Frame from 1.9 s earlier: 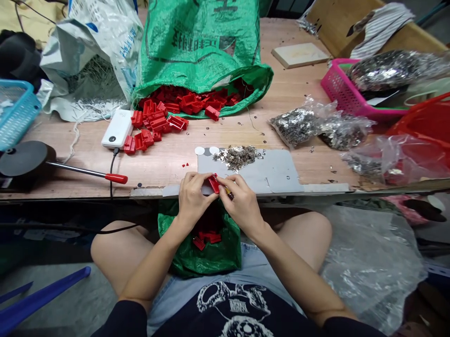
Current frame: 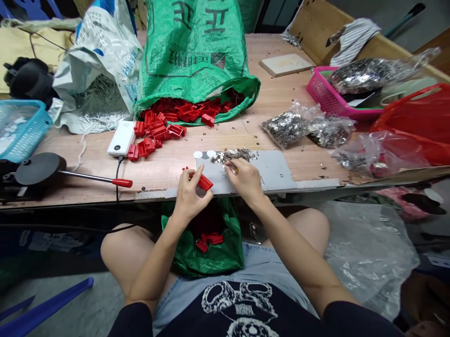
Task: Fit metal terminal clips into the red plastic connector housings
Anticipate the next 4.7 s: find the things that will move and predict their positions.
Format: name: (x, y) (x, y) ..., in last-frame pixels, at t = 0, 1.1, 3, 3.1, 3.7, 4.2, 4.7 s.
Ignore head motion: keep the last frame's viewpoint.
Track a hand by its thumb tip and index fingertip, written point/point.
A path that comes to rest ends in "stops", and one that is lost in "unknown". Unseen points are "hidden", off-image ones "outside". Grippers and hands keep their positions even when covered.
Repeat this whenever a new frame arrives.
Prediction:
red plastic connector housing: (205, 183) (209, 182) (212, 181) stops
small yellow-handled screwdriver: (231, 167) (234, 171) (232, 178) (231, 187) (230, 197) stops
left hand: (207, 187)/(204, 165) (213, 187)/(209, 171) (216, 189)/(213, 173) (216, 188)/(216, 181) (217, 184)/(216, 187) (218, 184)/(217, 185) (216, 185)/(217, 180)
right hand: (228, 167)/(225, 168) (227, 172)/(225, 173) (223, 182)/(219, 179) (230, 192)/(223, 182) (224, 192)/(216, 185) (224, 192)/(216, 184) (222, 192)/(218, 188)

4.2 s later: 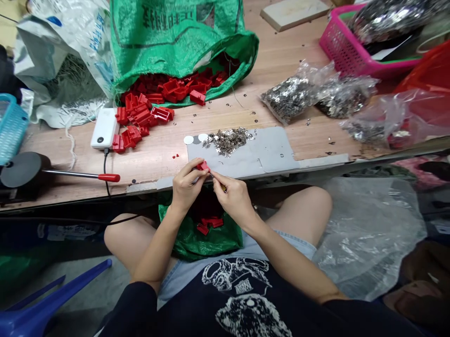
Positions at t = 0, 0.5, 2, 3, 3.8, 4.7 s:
red plastic connector housing: (162, 113) (162, 113) (162, 113) (199, 165) (210, 168) (211, 169)
small yellow-handled screwdriver: (222, 186) (222, 185) (172, 122) (262, 119) (215, 158) hidden
left hand: (208, 173)/(208, 174) (207, 173)/(208, 169) (220, 224)/(224, 214) (209, 177)/(198, 146) (210, 179)/(195, 149) (212, 176)/(201, 159)
right hand: (215, 180)/(207, 173) (213, 181)/(209, 177) (173, 128)/(170, 124) (250, 127)/(245, 124) (202, 160)/(199, 156) (216, 161)/(208, 153)

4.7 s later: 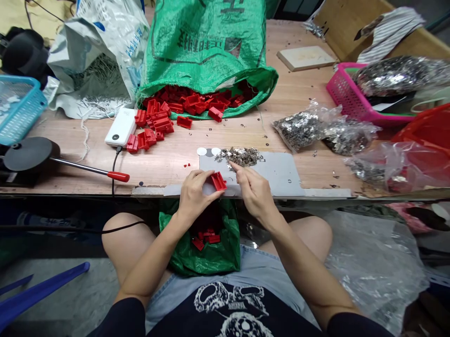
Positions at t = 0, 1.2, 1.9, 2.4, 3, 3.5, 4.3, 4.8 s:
red plastic connector housing: (218, 182) (216, 182) (215, 179) (210, 178) (209, 176) (202, 175) (217, 180) (218, 179)
small yellow-handled screwdriver: hidden hidden (225, 188) (251, 171) (233, 163) (236, 164) (239, 167) (240, 169)
left hand: (222, 190)/(214, 170) (219, 185)/(216, 173) (217, 186)/(210, 167) (214, 185)/(212, 169) (216, 178)/(205, 179) (209, 183)/(205, 162) (219, 190)/(217, 168) (218, 189)/(217, 168)
right hand: (232, 175)/(223, 166) (222, 181)/(215, 177) (220, 184)/(213, 184) (242, 173)/(237, 165) (232, 165)/(232, 167) (238, 167)/(235, 167) (232, 169)/(229, 170) (232, 175)/(232, 176)

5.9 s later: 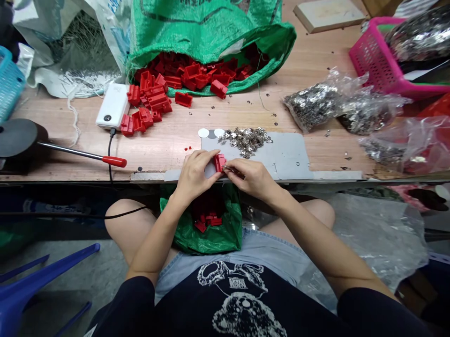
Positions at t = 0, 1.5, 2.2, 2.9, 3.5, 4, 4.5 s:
small yellow-handled screwdriver: (233, 170) (233, 176) (232, 177) (233, 177) (233, 178) (233, 179) (249, 197)
left hand: (221, 172)/(220, 152) (224, 170)/(222, 168) (223, 171)/(222, 168) (222, 172)/(223, 168) (223, 172)/(223, 168) (222, 172)/(222, 168) (220, 173)/(227, 174)
right hand: (227, 172)/(223, 173) (229, 176)/(224, 173) (228, 178)/(223, 178) (230, 178)/(224, 175) (228, 177)/(225, 175) (227, 178)/(223, 178) (246, 198)/(240, 191)

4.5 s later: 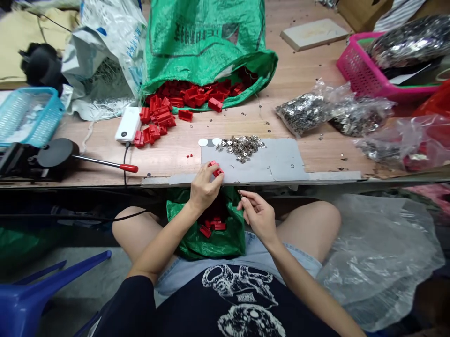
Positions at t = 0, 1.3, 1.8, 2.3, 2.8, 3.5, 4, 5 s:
small yellow-handled screwdriver: (245, 198) hidden hidden hidden hidden hidden (220, 184) (238, 169)
small green woven sack of red housings: (207, 227) (207, 227) (207, 227) (207, 227) (206, 218) (219, 227) (214, 218) (214, 218)

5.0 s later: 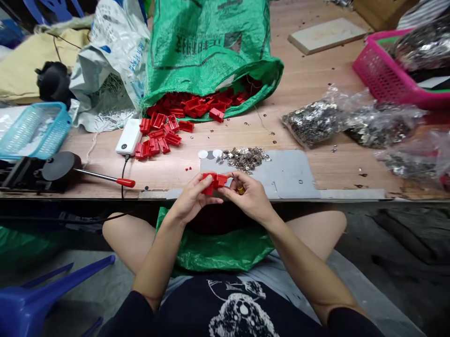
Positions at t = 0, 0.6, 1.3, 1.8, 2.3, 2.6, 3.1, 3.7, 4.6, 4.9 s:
red plastic connector housing: (221, 181) (220, 175) (214, 173) (211, 175) (214, 176) (220, 174) (214, 181) (212, 180) (215, 183) (215, 184)
red plastic connector housing: (207, 183) (179, 166) stops
small yellow-handled screwdriver: (239, 188) (248, 187) (278, 159) (282, 156) (312, 161) (301, 167) (277, 181) (270, 187) (223, 176) (224, 179)
small bunch of metal terminal clips: hidden hidden hidden (265, 156) (283, 163) stops
left hand: (214, 177)/(215, 175) (186, 169)/(179, 158) (216, 179)/(214, 165) (214, 182)/(211, 167) (219, 187)/(215, 169) (225, 187)/(217, 162) (219, 190)/(209, 166) (215, 184)/(210, 185) (221, 190)/(204, 163) (221, 192)/(206, 167)
right hand: (221, 188)/(223, 179) (241, 183)/(232, 178) (270, 159)/(267, 159) (270, 157)/(267, 153) (297, 161)/(294, 157) (287, 168)/(287, 166) (260, 178)/(262, 176) (255, 187)/(255, 186) (217, 177)/(210, 177) (218, 179)/(211, 179)

